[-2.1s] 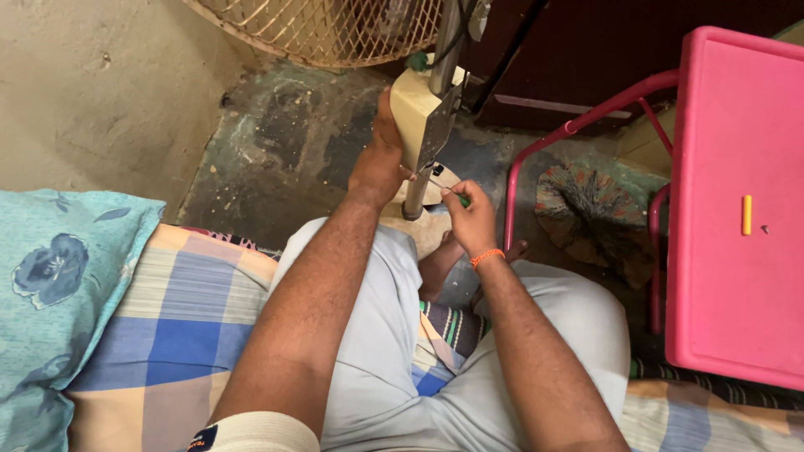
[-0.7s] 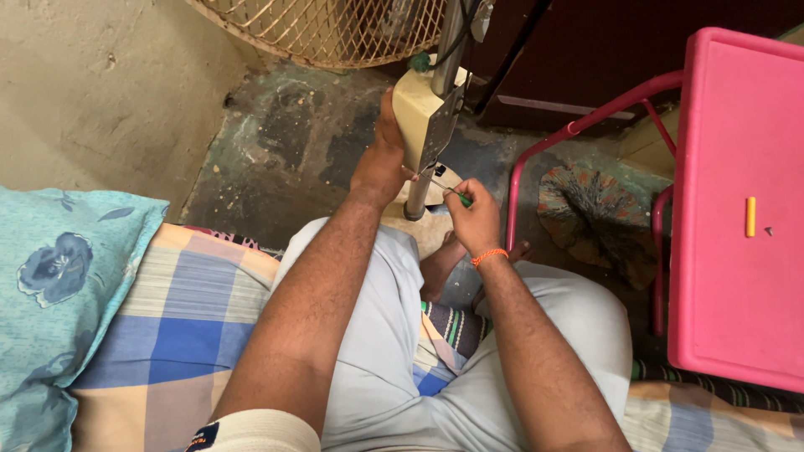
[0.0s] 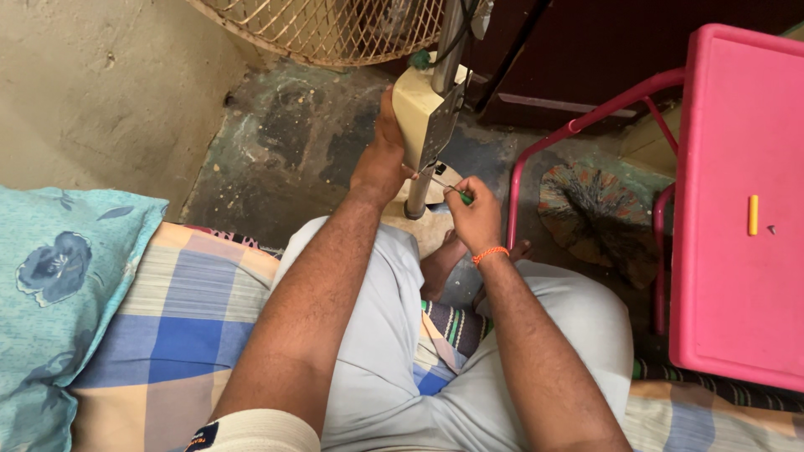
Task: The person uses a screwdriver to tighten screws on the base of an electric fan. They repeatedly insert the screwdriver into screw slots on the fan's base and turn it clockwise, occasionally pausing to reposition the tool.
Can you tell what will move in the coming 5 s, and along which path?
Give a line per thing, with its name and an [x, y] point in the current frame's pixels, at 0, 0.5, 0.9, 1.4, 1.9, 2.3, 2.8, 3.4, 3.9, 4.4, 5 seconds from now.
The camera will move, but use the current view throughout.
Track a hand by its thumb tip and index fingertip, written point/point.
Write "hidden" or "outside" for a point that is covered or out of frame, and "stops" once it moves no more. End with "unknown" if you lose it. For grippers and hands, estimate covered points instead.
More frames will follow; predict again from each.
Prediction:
right hand: [448, 191]/[457, 196] [447, 191]/[456, 196] [447, 190]/[455, 196] [447, 191]/[456, 197] [447, 191]/[455, 197] [446, 191]/[455, 197] [446, 191]/[455, 197] [443, 190]/[447, 201] [443, 186]/[439, 207] [444, 193]/[445, 186] [444, 191]/[445, 186]

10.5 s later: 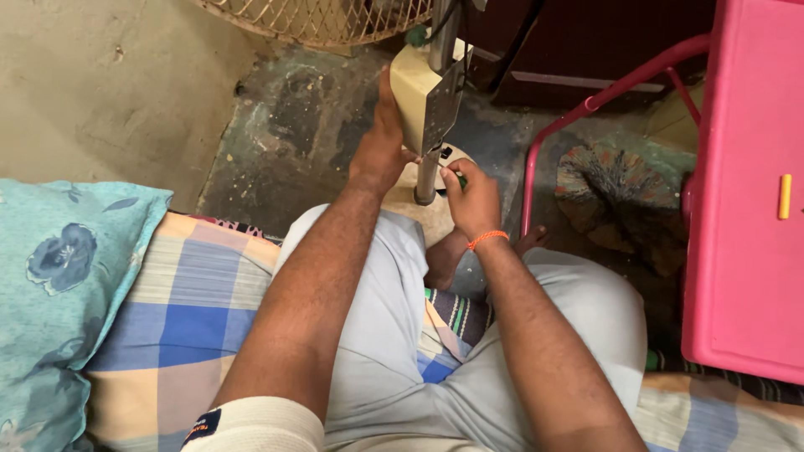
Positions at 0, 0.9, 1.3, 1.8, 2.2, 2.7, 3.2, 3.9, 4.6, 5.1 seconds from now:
green-handled screwdriver: [457, 177] [456, 179] [455, 177] [450, 175] [451, 173] [454, 176] [457, 182] outside outside [470, 146]
small metal screw: [799, 215] [799, 215] [799, 215] [799, 215] [799, 215] [799, 215] [799, 215] [799, 215] [542, 171] [426, 152]
left hand: [413, 157]/[383, 74] [412, 158]/[381, 73] [408, 154]/[383, 76] [412, 158]/[382, 71] [409, 158]/[382, 72] [405, 148]/[378, 74] [410, 156]/[377, 76] [426, 153]/[362, 78] [409, 147]/[343, 96] [422, 146]/[384, 88]
right hand: [445, 171]/[449, 172] [443, 171]/[446, 175] [441, 173]/[448, 174] [441, 171]/[449, 170] [440, 170]/[448, 169] [443, 168]/[441, 176] [442, 170]/[439, 175] outside outside [438, 143]/[439, 136]

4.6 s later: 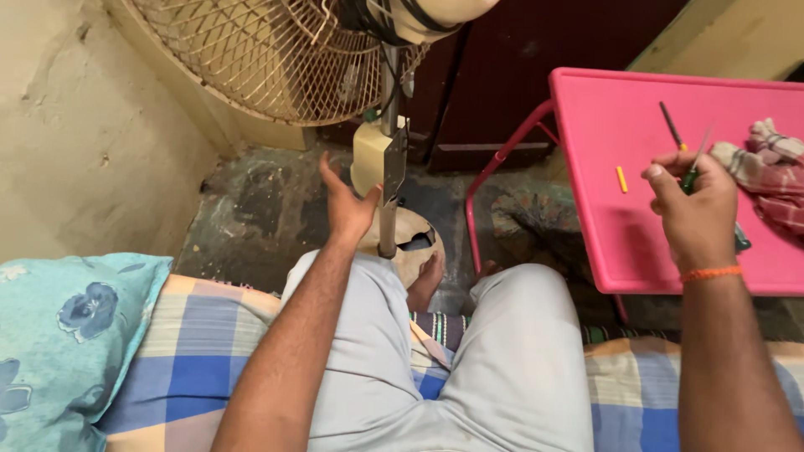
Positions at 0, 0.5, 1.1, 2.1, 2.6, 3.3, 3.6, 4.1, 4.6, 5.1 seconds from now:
green-handled screwdriver: [692, 173] [428, 177] [415, 180] [415, 182] [414, 179] [413, 181] [411, 180] [411, 182] [406, 182] [418, 197]
small metal screw: [483, 186] [394, 186] hidden hidden hidden hidden hidden hidden hidden [394, 179]
left hand: [379, 186]/[322, 152] [389, 185]/[354, 144] [394, 179]/[358, 144] [392, 186]/[354, 141] stops
right hand: [652, 169]/[653, 161] [403, 177]/[402, 173] [393, 180]/[392, 176] [392, 181]/[393, 178] [393, 179]/[394, 176] [392, 178]/[393, 177] [392, 176]/[393, 179] [392, 178]/[394, 176] [390, 176]/[394, 178] [411, 195]/[414, 192]

